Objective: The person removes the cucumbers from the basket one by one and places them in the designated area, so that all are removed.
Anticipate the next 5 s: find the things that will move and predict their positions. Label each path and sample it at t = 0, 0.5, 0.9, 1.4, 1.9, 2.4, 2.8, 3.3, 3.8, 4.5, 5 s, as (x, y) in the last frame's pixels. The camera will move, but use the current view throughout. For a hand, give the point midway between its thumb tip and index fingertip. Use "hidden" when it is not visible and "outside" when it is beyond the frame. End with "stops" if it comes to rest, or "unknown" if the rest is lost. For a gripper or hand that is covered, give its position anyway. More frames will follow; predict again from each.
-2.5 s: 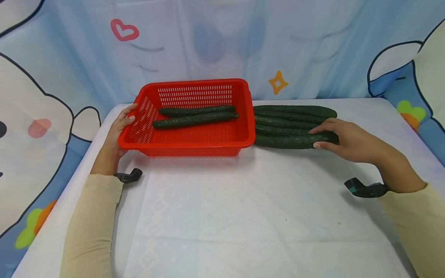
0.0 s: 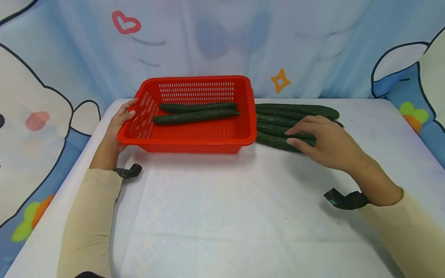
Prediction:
dark green cucumber: (196, 116) (196, 116) (196, 116) (196, 116) (196, 116) (196, 119) (196, 120) (195, 123) (195, 126) (194, 131) (195, 131)
right hand: (298, 139) (245, 126) (229, 125) (223, 124) (224, 125) (224, 125) (223, 124) (225, 126) (225, 128) (225, 133) (227, 134)

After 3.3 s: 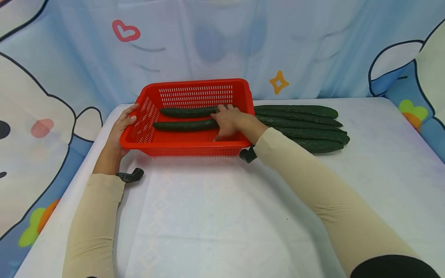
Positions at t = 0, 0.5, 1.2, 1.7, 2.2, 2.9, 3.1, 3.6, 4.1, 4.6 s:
dark green cucumber: (195, 126) (195, 129) (195, 134) (195, 134) (195, 133) (195, 131) (195, 129) (195, 123) (195, 116) (194, 110)
right hand: (225, 128) (225, 131) (225, 135) (227, 136) (225, 134) (221, 132) (219, 129) (217, 123) (215, 118) (216, 112)

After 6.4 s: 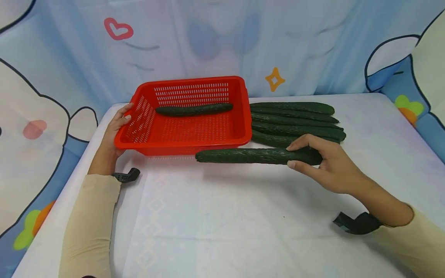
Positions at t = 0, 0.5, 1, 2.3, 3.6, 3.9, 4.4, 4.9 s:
dark green cucumber: (260, 156) (283, 153) (296, 145) (291, 150) (290, 153) (287, 152) stops
right hand: (298, 158) (317, 152) (331, 145) (319, 154) (319, 158) (318, 156) (316, 156) (311, 160)

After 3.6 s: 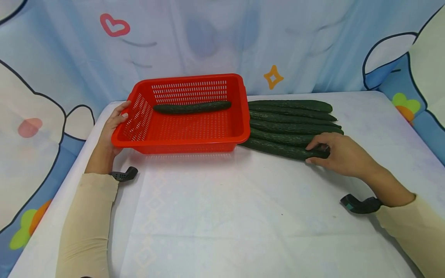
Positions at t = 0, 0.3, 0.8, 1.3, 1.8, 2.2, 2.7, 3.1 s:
right hand: (317, 156) (317, 154) (314, 154) (309, 158) (293, 157) (267, 139) (232, 112) (214, 98)

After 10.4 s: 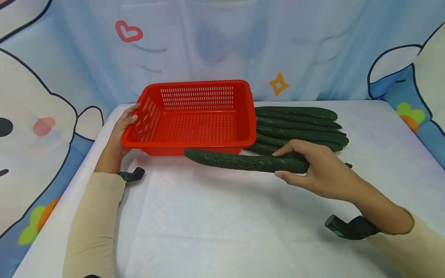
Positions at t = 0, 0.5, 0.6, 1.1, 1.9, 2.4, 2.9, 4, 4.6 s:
dark green cucumber: (250, 163) (283, 173) (291, 171) (301, 165) (292, 168) (290, 173) (290, 171) stops
right hand: (287, 166) (318, 174) (326, 172) (333, 167) (328, 171) (329, 178) stops

